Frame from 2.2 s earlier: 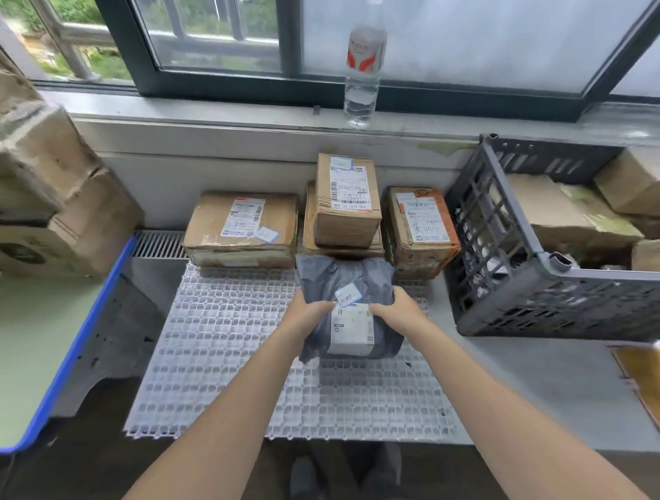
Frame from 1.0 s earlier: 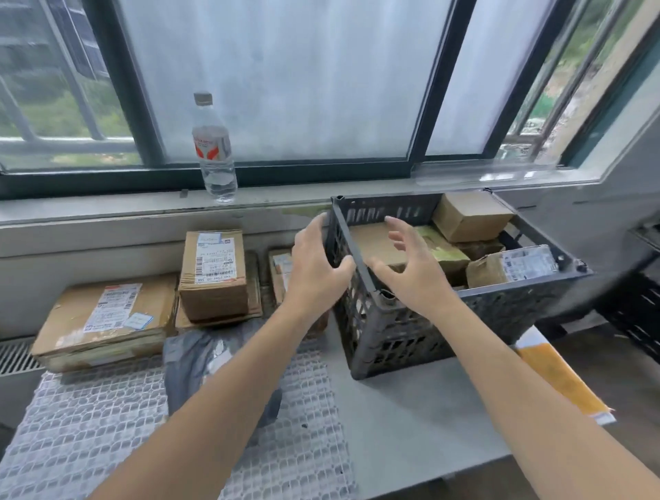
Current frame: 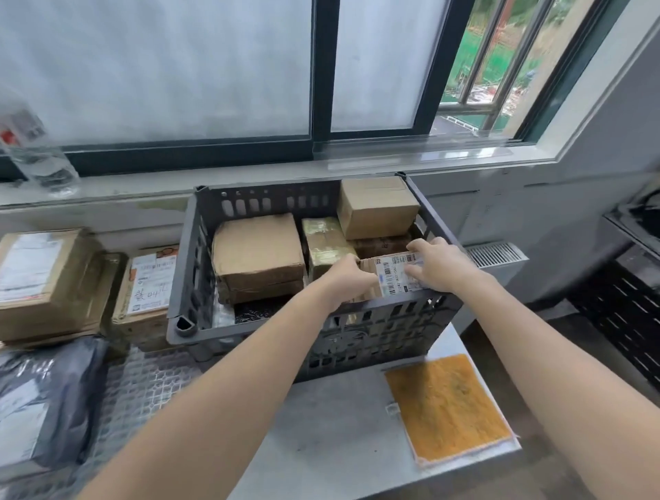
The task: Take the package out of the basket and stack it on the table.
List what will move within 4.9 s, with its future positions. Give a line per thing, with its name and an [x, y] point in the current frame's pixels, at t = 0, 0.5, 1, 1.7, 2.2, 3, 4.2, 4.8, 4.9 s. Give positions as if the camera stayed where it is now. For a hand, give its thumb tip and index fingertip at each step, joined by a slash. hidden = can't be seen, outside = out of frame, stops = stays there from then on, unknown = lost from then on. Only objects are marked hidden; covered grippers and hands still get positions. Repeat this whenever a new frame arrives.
small narrow cardboard box: [392, 276] [360, 240] [298, 224] [31, 178] outside outside outside stops
left hand: [376, 276]/[359, 258] [330, 247]/[304, 211] [262, 249]/[233, 178] outside outside outside outside [231, 235]/[207, 174] [258, 245]/[239, 187]
right hand: [403, 265]/[408, 244] [396, 212]/[393, 207] [309, 218]/[312, 214] outside outside outside outside/[25, 194] [256, 229]/[280, 191] [279, 233]/[303, 202]

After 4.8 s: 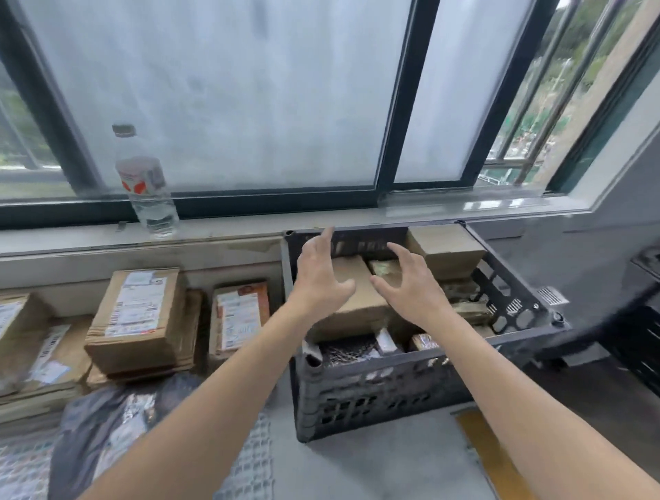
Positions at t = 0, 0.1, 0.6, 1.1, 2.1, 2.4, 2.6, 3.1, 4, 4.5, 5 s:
large square cardboard box: [351, 297] [351, 297] [340, 291] [337, 286] [357, 273] [367, 261] [369, 252] [379, 259] [317, 226] [271, 213] [154, 253]
left hand: [352, 279]/[330, 225] [368, 288]/[348, 235] [347, 310]/[326, 283] [348, 335]/[341, 303] [343, 242]/[322, 236] [341, 235]/[341, 250] [330, 239]/[345, 247] [349, 250]/[302, 226] [283, 270]/[272, 264] [214, 279]/[213, 256] [86, 331]/[83, 317]
right hand: [371, 274]/[387, 240] [384, 277]/[398, 249] [375, 299]/[377, 289] [360, 291]/[368, 291] [392, 263]/[395, 247] [390, 254]/[415, 226] [396, 246]/[405, 238] [400, 244]/[397, 212] [333, 247]/[349, 227] [286, 237]/[308, 225] [170, 275]/[216, 250]

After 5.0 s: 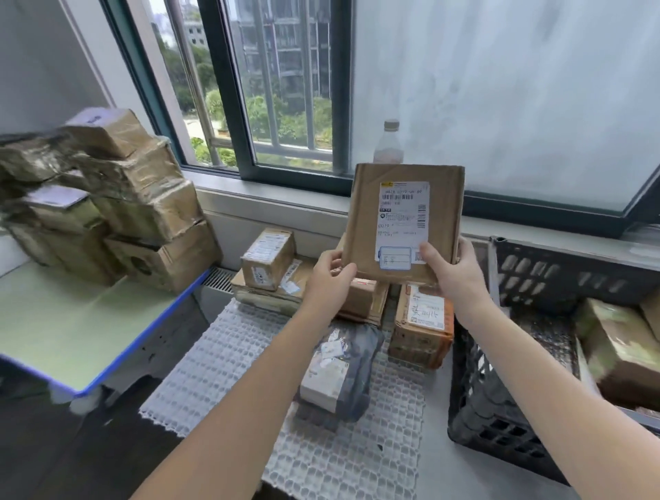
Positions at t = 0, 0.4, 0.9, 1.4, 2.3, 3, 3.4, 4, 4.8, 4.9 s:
large square cardboard box: [403, 223] [344, 249] [313, 242] [311, 249] [291, 283] [256, 338] [258, 335] [251, 332] stops
left hand: [355, 263]/[353, 253] [304, 284]/[294, 275] [259, 257]/[255, 253] [275, 264]/[256, 245] [258, 282]/[253, 285] [223, 316]/[219, 328] [226, 311]/[217, 309] [304, 283]/[299, 267] [556, 307]/[526, 273] [572, 308]/[544, 274]
right hand: [418, 242]/[445, 234] [352, 261]/[385, 250] [313, 245]/[347, 238] [303, 242]/[338, 240] [280, 268]/[309, 260] [264, 306]/[285, 303] [270, 308]/[287, 293] [326, 277]/[340, 262] [582, 322]/[603, 290] [595, 325]/[616, 294]

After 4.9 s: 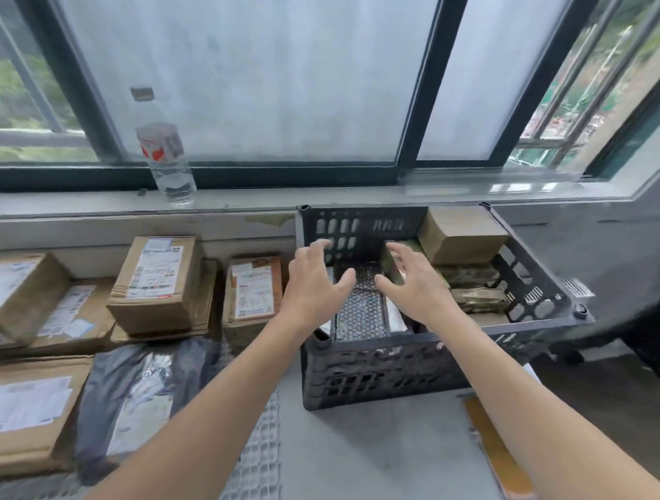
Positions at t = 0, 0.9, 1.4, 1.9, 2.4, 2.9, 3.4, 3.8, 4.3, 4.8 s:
medium cardboard box with blue-edged sticker: [462, 234] [462, 234] [448, 238] [440, 245] [427, 238] [414, 235] [394, 231] [359, 230] [299, 223] [286, 215]
left hand: [352, 266]/[330, 238] [442, 242]/[423, 219] [453, 250]/[424, 225] [449, 225]/[435, 221] [412, 204]/[414, 213] [399, 210]/[382, 209] [382, 220]/[361, 206] [355, 234]/[314, 208] [271, 226]/[250, 218] [250, 224]/[237, 223]
right hand: [375, 273]/[387, 240] [465, 249]/[478, 221] [476, 246]/[483, 224] [487, 195]/[465, 212] [470, 204]/[448, 221] [441, 211]/[439, 208] [414, 209]/[414, 206] [376, 206]/[379, 205] [311, 203]/[320, 202] [309, 192]/[318, 190]

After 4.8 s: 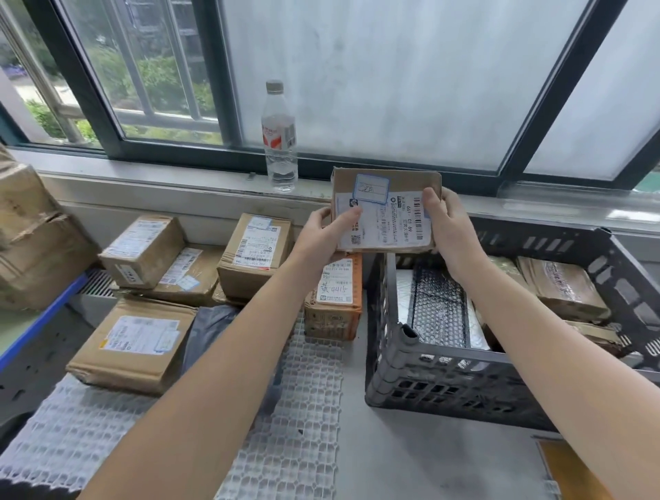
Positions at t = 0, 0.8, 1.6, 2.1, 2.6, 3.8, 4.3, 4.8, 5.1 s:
medium cardboard box with blue-edged sticker: [386, 210] [381, 227] [354, 242] [371, 244] [379, 278] [313, 335] [316, 372] [318, 384] [321, 370]
left hand: [359, 213]/[341, 212] [353, 226]/[347, 235] [323, 233]/[321, 241] [334, 232]/[333, 238] [335, 269]/[330, 274] [300, 295]/[300, 308] [306, 313]/[309, 306] [304, 314]/[306, 305] [310, 276]/[304, 255]
right hand: [423, 189]/[424, 189] [413, 208]/[413, 202] [381, 225]/[390, 213] [401, 238]/[406, 219] [423, 266]/[428, 238] [306, 303]/[317, 280] [316, 339]/[347, 337] [330, 342]/[353, 329] [319, 292]/[341, 274]

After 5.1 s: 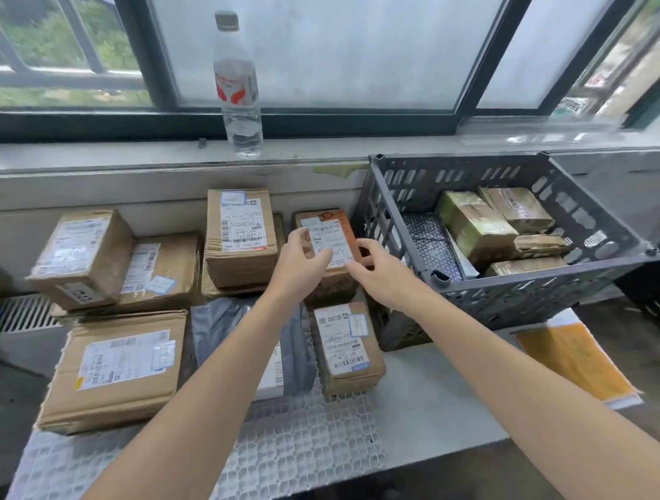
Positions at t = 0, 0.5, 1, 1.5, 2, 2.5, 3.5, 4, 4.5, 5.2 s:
thin flat cardboard box: [539, 245] [539, 245] [539, 245] [539, 245] [542, 244] [563, 222] [531, 175] [501, 177] [455, 204] [331, 285]
left hand: [328, 245]/[309, 224] [392, 206]/[369, 180] [493, 202]/[464, 179] [505, 209]/[478, 190] [529, 212]/[507, 192] [529, 214]/[506, 193] [492, 191]/[477, 177] [464, 200]/[445, 179] [414, 201]/[396, 195] [301, 269]/[297, 274]
right hand: [346, 259]/[355, 236] [422, 212]/[431, 183] [501, 213]/[504, 185] [508, 221]/[514, 202] [523, 235]/[523, 229] [551, 209]/[535, 191] [557, 149]/[536, 157] [526, 145]/[498, 158] [451, 179]/[437, 149] [344, 260]/[357, 221]

